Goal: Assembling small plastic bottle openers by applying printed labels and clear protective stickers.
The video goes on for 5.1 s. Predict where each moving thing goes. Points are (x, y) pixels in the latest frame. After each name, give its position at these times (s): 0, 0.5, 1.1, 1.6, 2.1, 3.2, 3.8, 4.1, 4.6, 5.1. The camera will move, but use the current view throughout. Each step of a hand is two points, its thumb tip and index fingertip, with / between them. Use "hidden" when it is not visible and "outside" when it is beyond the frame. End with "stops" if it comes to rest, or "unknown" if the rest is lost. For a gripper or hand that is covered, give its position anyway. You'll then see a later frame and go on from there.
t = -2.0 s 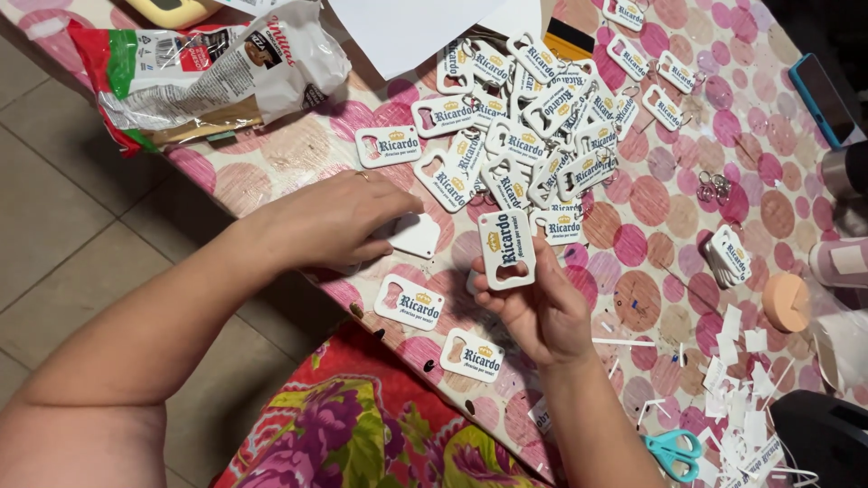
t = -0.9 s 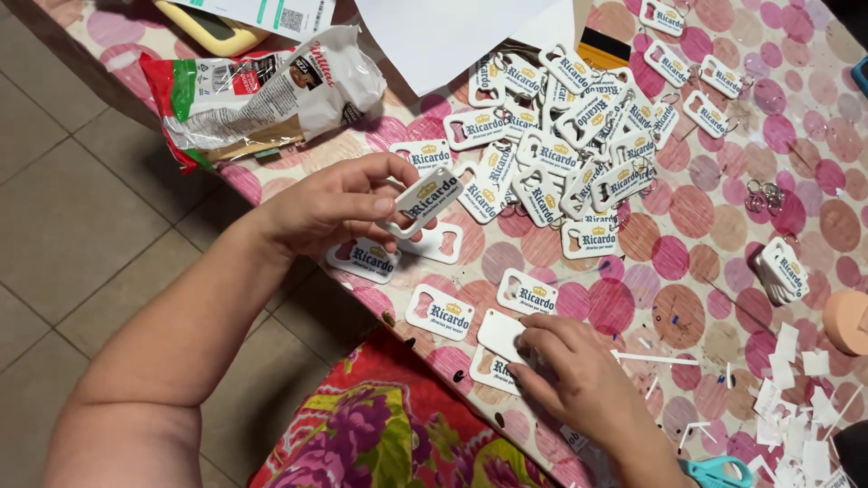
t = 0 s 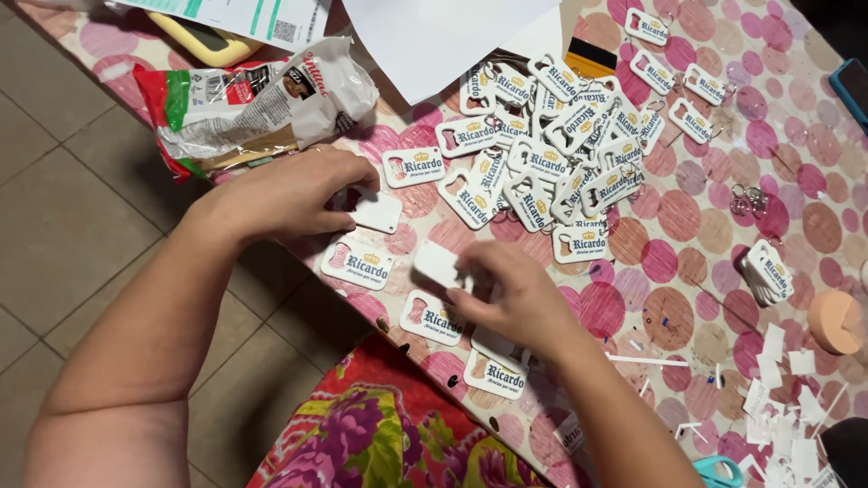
white plastic bottle opener: (445, 268) (547, 284) (468, 277) (447, 274) (445, 270) stops
white plastic bottle opener: (414, 165) (415, 169) (415, 175) (411, 177) (382, 183) (591, 321) (620, 320) stops
printed Ricardo paper label: hidden hidden hidden hidden hidden (575, 427) (575, 427) (575, 427) (581, 433) (637, 394)
left hand: (353, 228)/(369, 185) (405, 205)/(418, 146) (395, 207)/(410, 127) (393, 201)/(406, 134) (352, 210)/(391, 195) (365, 236)/(374, 198) (501, 355)/(522, 322) (509, 373)/(535, 350) (572, 457)/(576, 443) (625, 389)/(638, 380)
right hand: (454, 301)/(464, 272) (579, 301)/(546, 291) (474, 313)/(484, 278) (457, 301)/(464, 269) (471, 297)/(476, 263) (586, 347)/(610, 306) (615, 346)/(634, 304) (717, 401)/(738, 355) (642, 412)/(640, 385) (682, 415)/(676, 382)

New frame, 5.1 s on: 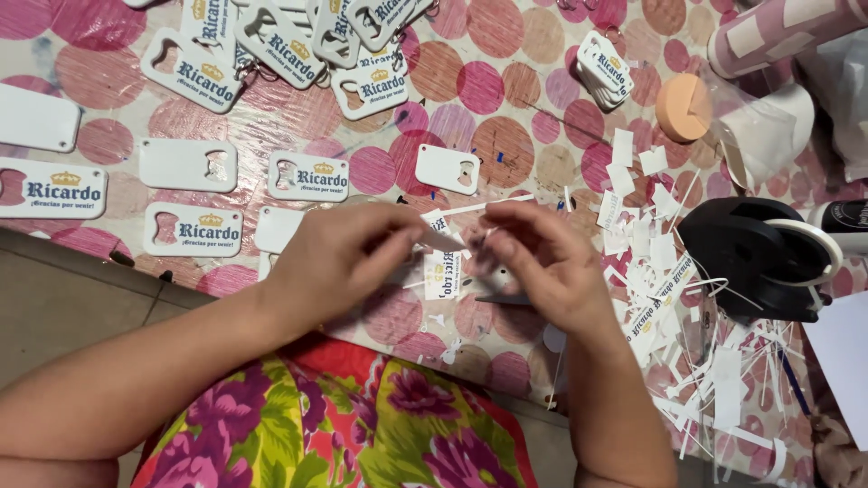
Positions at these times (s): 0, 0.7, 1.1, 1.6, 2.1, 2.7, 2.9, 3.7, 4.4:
white plastic bottle opener: (448, 168) (457, 174) (550, 208) (558, 203) (557, 196) (558, 203) stops
printed Ricardo paper label: (442, 240) (525, 211) (660, 213) (608, 198) (590, 201) (548, 205) stops
left hand: (414, 238)/(428, 223) (443, 196)/(448, 130) (552, 234)/(555, 200) (534, 206)/(558, 167) (545, 228)/(562, 160) (542, 215)/(563, 172) stops
right hand: (487, 246)/(479, 213) (540, 224)/(550, 219) (668, 211)/(690, 194) (630, 217)/(643, 205) (616, 214)/(638, 192) (587, 218)/(625, 194) (559, 223)/(600, 196) (559, 224)/(602, 207) (561, 223)/(603, 208)

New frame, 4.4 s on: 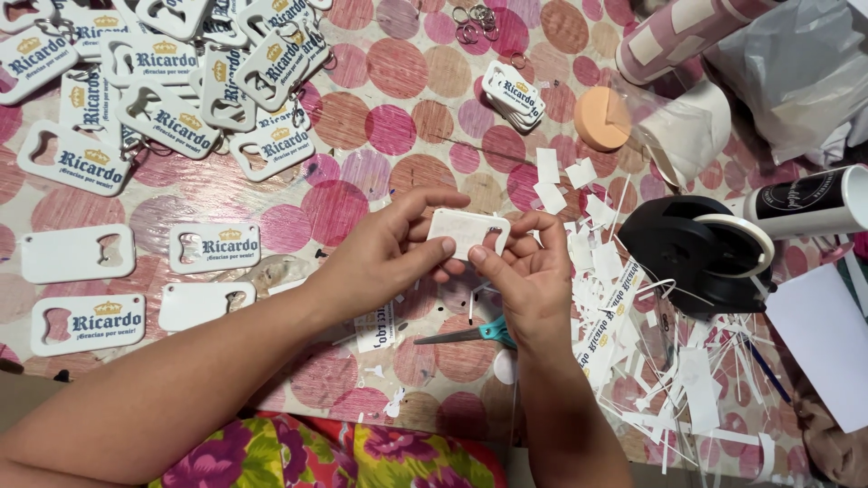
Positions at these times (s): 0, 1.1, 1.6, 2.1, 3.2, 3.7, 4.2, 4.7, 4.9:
white plastic bottle opener: (468, 235) (472, 236) (474, 238) (476, 243) (510, 267) (560, 277) hidden hidden hidden
printed Ricardo paper label: (460, 235) (463, 236) (465, 238) (469, 242) (500, 265) (553, 275) hidden hidden hidden
left hand: (446, 246)/(465, 199) (448, 248)/(471, 202) (447, 249)/(472, 207) (447, 249)/(469, 207) (499, 282)/(496, 271) (543, 287)/(548, 276) (732, 273)/(730, 269) (715, 274)/(698, 277) (702, 270)/(709, 270)
right hand: (477, 250)/(518, 228) (480, 249)/(521, 229) (489, 248)/(524, 228) (481, 245)/(526, 226) (518, 271)/(571, 252) (619, 269)/(677, 249) (756, 280)/(746, 276) (776, 299)/(770, 300) (775, 306)/(765, 310)

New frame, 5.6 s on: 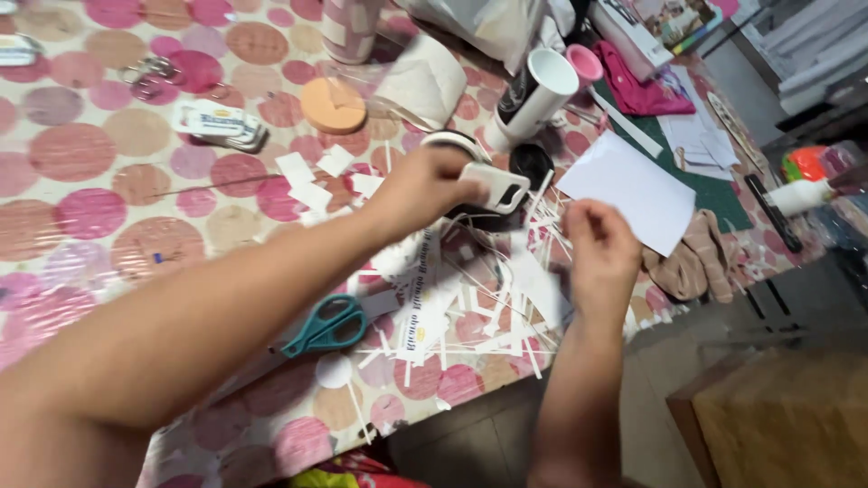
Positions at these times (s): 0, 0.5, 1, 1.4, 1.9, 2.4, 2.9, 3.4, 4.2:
white plastic bottle opener: (494, 188) (394, 211) (381, 224) (358, 242) (302, 280) (160, 355) (191, 261) (179, 269) (179, 269)
white plastic bottle opener: outside outside outside outside outside outside outside outside (106, 378)
printed Ricardo paper label: (486, 186) (388, 213) (373, 225) (349, 243) (295, 280) (158, 358) (187, 262) (173, 270) (173, 270)
printed Ricardo paper label: (155, 408) (155, 408) (155, 408) (155, 408) (155, 408) (155, 408) (155, 408) (148, 404) (157, 372)
small strip of tape: (469, 203) (397, 224) (371, 236) hidden hidden hidden hidden hidden hidden
left hand: (481, 190)/(479, 185) (373, 237)/(372, 221) (360, 242)/(363, 230) (346, 255)/(350, 255) (297, 290)/(297, 288) (124, 386)/(109, 389) outside outside (98, 433)/(84, 362)
right hand: (572, 207)/(572, 204) (405, 226)/(405, 225) (382, 230)/(410, 254) (351, 282)/(355, 275) (291, 316)/(281, 274) (165, 358)/(154, 349) (181, 250)/(171, 222) (155, 432)/(137, 377) (163, 395)/(139, 398)

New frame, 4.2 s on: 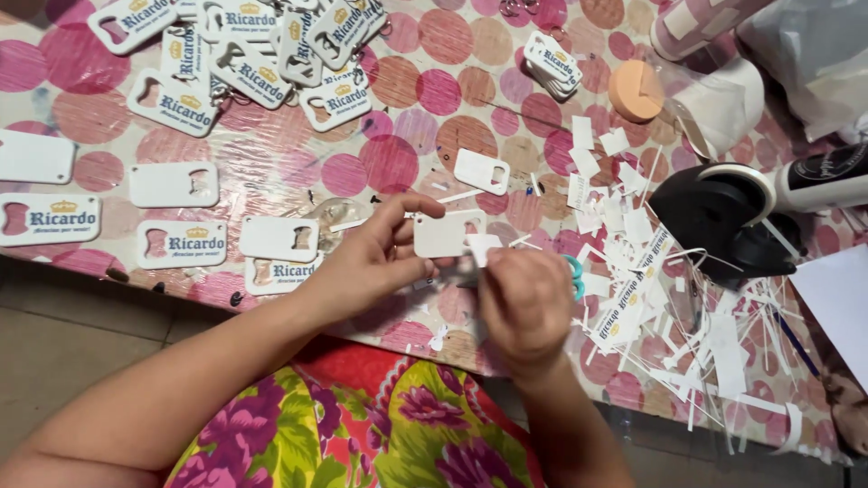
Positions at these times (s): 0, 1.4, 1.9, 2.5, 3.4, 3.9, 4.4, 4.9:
white plastic bottle opener: (449, 233) (474, 263) (475, 264) stops
printed Ricardo paper label: (483, 249) (467, 261) stops
left hand: (429, 270)/(439, 214) (445, 273)/(466, 236) (447, 273)/(471, 237) (447, 273)/(474, 237) (446, 275)/(472, 240) (442, 275)/(465, 238) (454, 272)/(474, 242) (459, 270)/(476, 242)
right hand: (477, 269)/(480, 264) (480, 272)/(523, 245) (480, 274)/(524, 250) (476, 279)/(522, 255) (481, 278)/(522, 255) (478, 268)/(518, 244) (484, 267)/(525, 250) (489, 268)/(526, 251)

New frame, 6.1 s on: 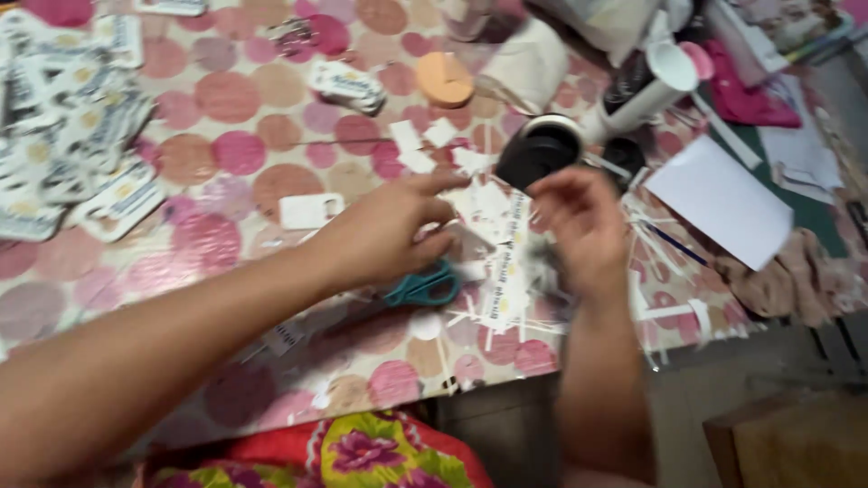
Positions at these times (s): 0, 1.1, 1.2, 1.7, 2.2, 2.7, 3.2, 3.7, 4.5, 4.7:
white plastic bottle opener: hidden hidden hidden (504, 162) (476, 173) (466, 186) (450, 216) (390, 276) (296, 159) (272, 160)
printed Ricardo paper label: hidden hidden hidden (497, 165) (469, 174) (457, 186) (442, 216) (387, 277) (291, 159) (266, 160)
small strip of tape: hidden (609, 177) (620, 178) (520, 186) (472, 183) hidden hidden hidden hidden hidden
left hand: (449, 241)/(442, 235) (573, 179)/(578, 165) (576, 175)/(576, 170) (492, 174)/(492, 170) (453, 186)/(466, 182) (458, 195)/(460, 201) (440, 223)/(438, 228) (385, 289)/(385, 289) (42, 403)/(30, 334) (64, 399)/(62, 337)
right hand: (543, 199)/(551, 184) (613, 196)/(615, 198) (639, 186)/(637, 183) (521, 189)/(523, 187) (481, 180)/(479, 186) (451, 208)/(470, 209) (452, 243)/(451, 235) (401, 285)/(388, 262) (304, 163)/(296, 137) (287, 184)/(281, 154)

